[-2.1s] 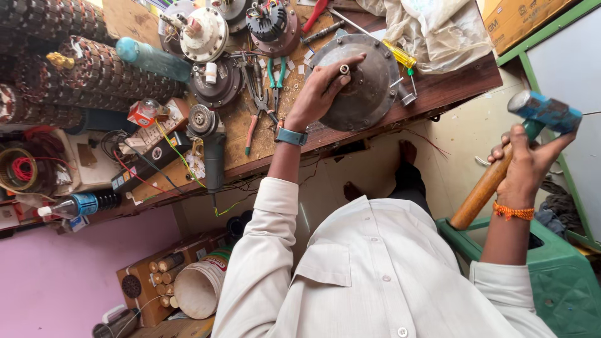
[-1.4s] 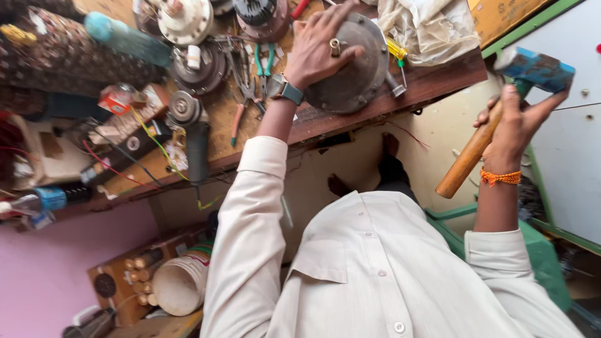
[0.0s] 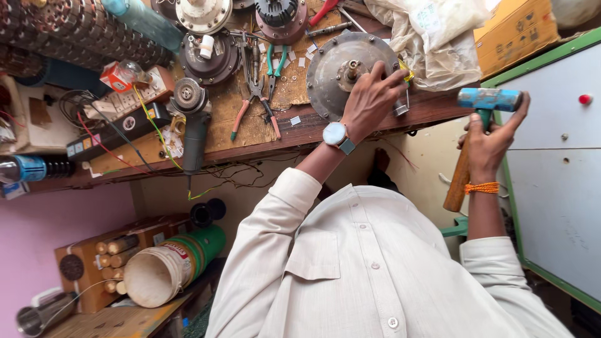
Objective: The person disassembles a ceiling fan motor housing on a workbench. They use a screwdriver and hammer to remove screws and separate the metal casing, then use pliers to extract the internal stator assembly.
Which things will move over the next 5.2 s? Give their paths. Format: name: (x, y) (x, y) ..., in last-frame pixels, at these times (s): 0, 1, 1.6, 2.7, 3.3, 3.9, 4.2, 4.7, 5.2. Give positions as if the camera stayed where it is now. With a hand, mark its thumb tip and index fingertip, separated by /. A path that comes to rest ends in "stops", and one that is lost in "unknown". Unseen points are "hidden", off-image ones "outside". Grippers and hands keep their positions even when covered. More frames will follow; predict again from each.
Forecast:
round grey metal fan motor housing: (351, 77) (358, 80) (365, 80) (262, 80) (256, 141) (254, 133) (256, 143) (259, 145) (295, 74)
blue-headed hammer with wooden handle: (477, 141) (423, 31) (419, 47) hidden (394, 83) (402, 116) (367, 95) (464, 84) (435, 70)
left hand: (389, 91)/(400, 82) (361, 76)/(367, 58) (377, 76)/(374, 63) (237, 92)/(251, 61) (233, 150)/(248, 115) (233, 143)/(248, 106) (241, 145)/(258, 111) (256, 149)/(276, 124) (265, 73)/(279, 52)
right hand: (473, 120)/(527, 98) (407, 54)/outside (420, 70)/(415, 4) (511, 91)/(573, 60) (363, 83)/(410, 19) (397, 90)/(459, 22) (377, 98)/(423, 38) (478, 63)/(503, 38) (420, 49)/(455, 10)

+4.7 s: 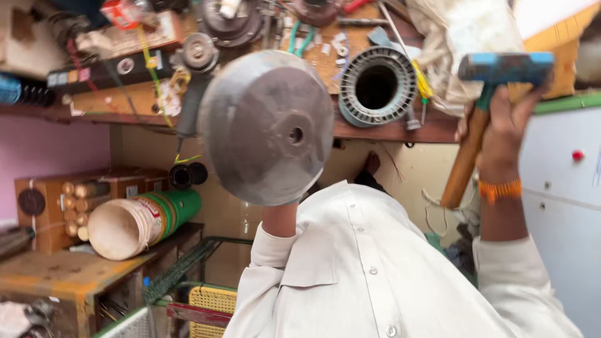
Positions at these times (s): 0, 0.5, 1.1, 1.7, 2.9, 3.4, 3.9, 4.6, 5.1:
round grey metal fan motor housing: (267, 128) (325, 63) (387, 90) (388, 90) (377, 79) stops
blue-headed hammer with wooden handle: (481, 117) (456, 92) (448, 94) stops
long yellow-handled screwdriver: (409, 56) (409, 56) (409, 56) (409, 56) (409, 56) (417, 43) (434, 69) (461, 114) (418, 120)
left hand: (263, 133)/(288, 111) (294, 57)/(312, 37) (385, 111)/(392, 70) (392, 109)/(398, 74) (258, 104)/(271, 107) (325, 129)/(328, 129) (362, 123)/(367, 113) (373, 121)/(373, 114) (374, 125)/(377, 116)
right hand: (501, 101)/(531, 83) (445, 67)/(492, 38) (439, 81)/(479, 44) (440, 71)/(485, 36) (431, 92)/(432, 86) (447, 71)/(452, 49) unknown

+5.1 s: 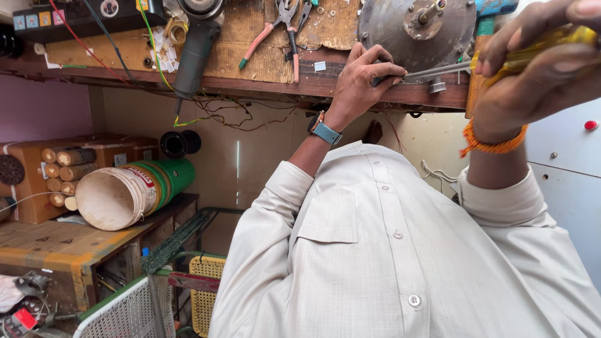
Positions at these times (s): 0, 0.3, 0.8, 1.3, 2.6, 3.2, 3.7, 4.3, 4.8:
round grey metal fan motor housing: (417, 26) (417, 26) (415, 28) (420, 26) (401, 39) (428, 18) (414, 27) (412, 31) (403, 36)
long yellow-handled screwdriver: (484, 64) (485, 52) (490, 49) (541, 30) outside outside outside outside (596, 27)
left hand: (400, 82)/(405, 71) (398, 70)/(401, 57) (439, 27)/(452, 7) (436, 19)/(449, 4) (444, 16)/(457, 3) (438, 32)/(446, 7) (435, 45)/(437, 32) (429, 40)/(433, 20) (423, 25)/outside
right hand: (558, 52)/(563, 29) (520, 43)/(528, 23) (513, 52)/(529, 39) (519, 39)/outside outside outside outside outside outside

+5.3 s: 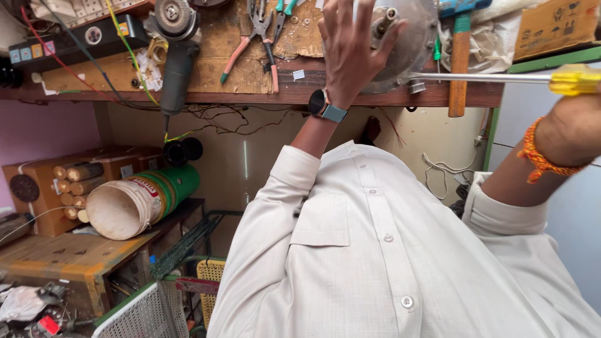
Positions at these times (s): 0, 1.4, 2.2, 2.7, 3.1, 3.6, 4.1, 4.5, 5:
long yellow-handled screwdriver: (535, 80) (453, 1) (482, 44) (481, 37) (512, 35) outside outside stops
left hand: (399, 32)/(380, 1) (404, 40)/(404, 27) (388, 30)/(393, 18) (387, 59)/(389, 43) (391, 84)/(401, 70) (408, 79)/(404, 70) (401, 85)/(394, 74) (348, 43)/(340, 40) (327, 38)/(332, 27)
right hand: outside outside/(536, 28) (481, 74)/(475, 57) (528, 16)/outside (556, 32)/outside (527, 17)/(516, 20) (429, 19)/(429, 11) outside outside

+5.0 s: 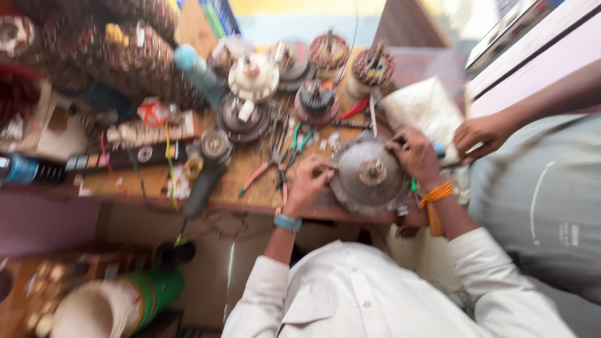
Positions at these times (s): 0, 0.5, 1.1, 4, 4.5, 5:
left hand: (331, 174)/(335, 168) (341, 167)/(343, 162) (341, 165)/(345, 161) (379, 221)/(384, 214) (339, 189)/(344, 183) (282, 186)/(299, 190)
right hand: (387, 146)/(395, 140) (397, 141)/(398, 136) (399, 143)/(394, 132) unknown

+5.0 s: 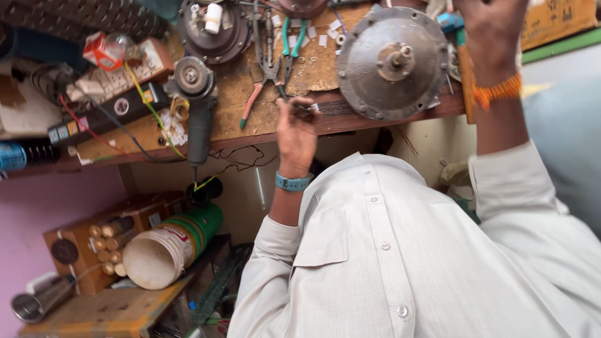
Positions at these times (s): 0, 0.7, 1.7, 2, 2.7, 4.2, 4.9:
small green screwdriver: hidden hidden (506, 11) (384, 65) (368, 62) hidden hidden
left hand: (278, 102)/(299, 102) (318, 63)/(317, 67) (343, 83)/(343, 63) (350, 78)/(350, 66) (358, 76)/(359, 64) (353, 76)/(352, 59) (350, 68)/(338, 56)
right hand: outside/(440, 1) (501, 52)/(497, 51) (484, 38)/(516, 5) (374, 69)/(396, 38) (364, 64)/(367, 52) unknown

